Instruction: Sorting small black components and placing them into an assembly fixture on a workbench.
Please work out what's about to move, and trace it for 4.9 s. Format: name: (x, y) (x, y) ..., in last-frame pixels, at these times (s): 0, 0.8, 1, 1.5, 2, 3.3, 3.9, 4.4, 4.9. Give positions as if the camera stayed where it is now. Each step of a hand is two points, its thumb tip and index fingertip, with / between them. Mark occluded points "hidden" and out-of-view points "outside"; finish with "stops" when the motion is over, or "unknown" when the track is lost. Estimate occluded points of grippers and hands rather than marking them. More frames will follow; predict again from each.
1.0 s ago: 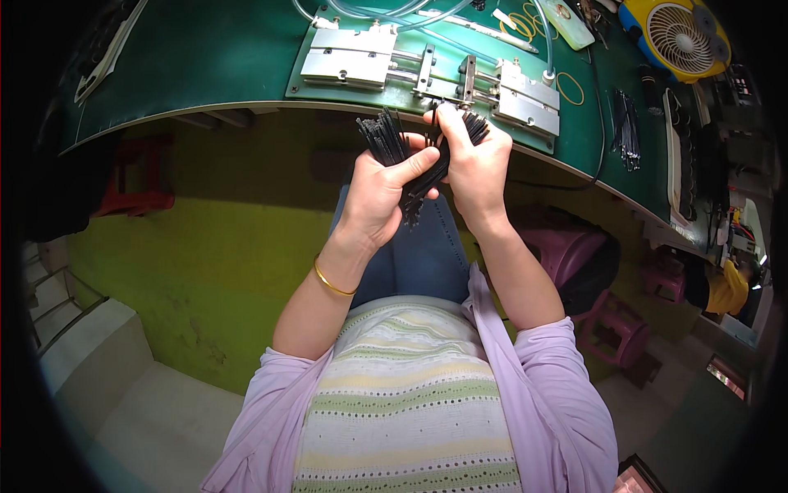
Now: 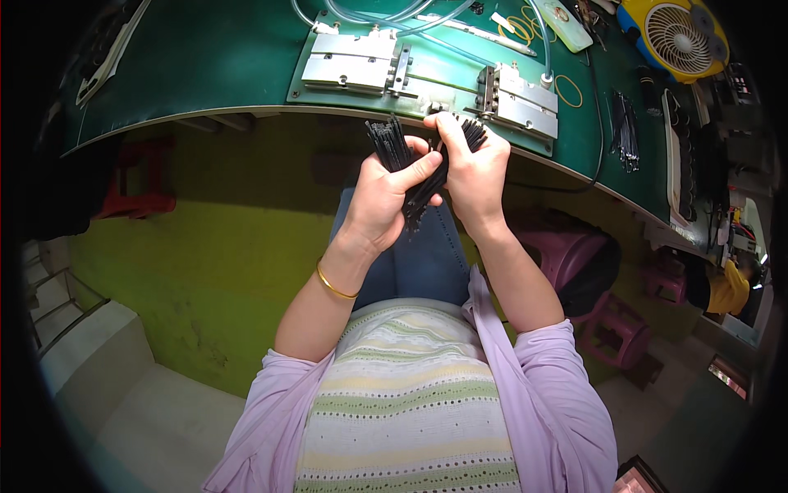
bundle of thin black rods: (392, 149) (390, 149) (389, 151) (381, 151) (384, 152) (377, 287) (386, 311) (401, 317) (405, 276)
bundle of thin black rods: (437, 174) (440, 172) (441, 174) (436, 171) (438, 171) (490, 322) (493, 347) (483, 343) (479, 313)
left hand: (434, 153)/(431, 156) (428, 142)/(436, 152) (426, 150)/(433, 148) (425, 149)/(429, 143) (429, 152)/(432, 139) (430, 283)/(441, 280) (457, 308)/(461, 287) (469, 317)/(469, 281) (447, 273)/(458, 258)
right hand: (440, 118)/(430, 125) (436, 118)/(422, 136) (442, 119)/(426, 130) (440, 119)/(423, 126) (440, 117)/(427, 123) (466, 301)/(457, 307) (465, 337)/(456, 336) (456, 336)/(452, 334) (453, 283)/(450, 285)

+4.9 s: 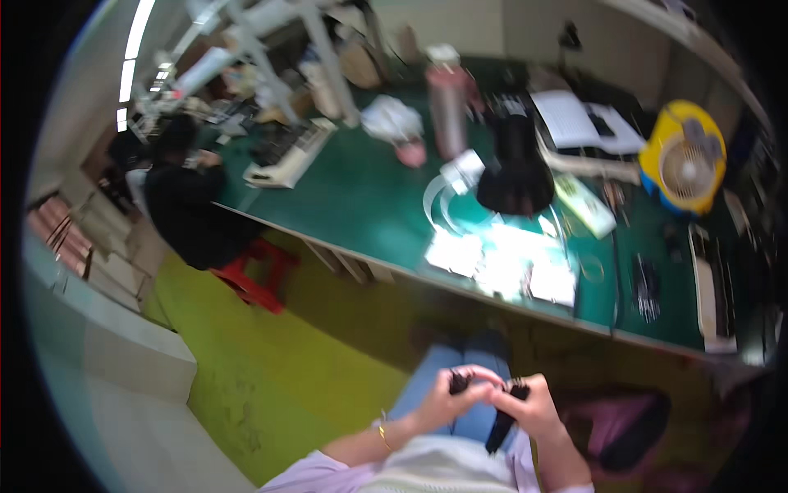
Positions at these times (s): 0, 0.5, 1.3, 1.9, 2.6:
bundle of thin black rods: (505, 418) (507, 414) (501, 435) stops
left hand: (486, 384)/(496, 378) (490, 387)/(497, 381) (484, 398)/(497, 397) (494, 392)/(496, 388) (491, 404)/(506, 390)
right hand: (489, 393)/(488, 398) (495, 393)/(492, 399) (480, 426)/(481, 427) (479, 422)/(477, 424) (480, 423)/(476, 421)

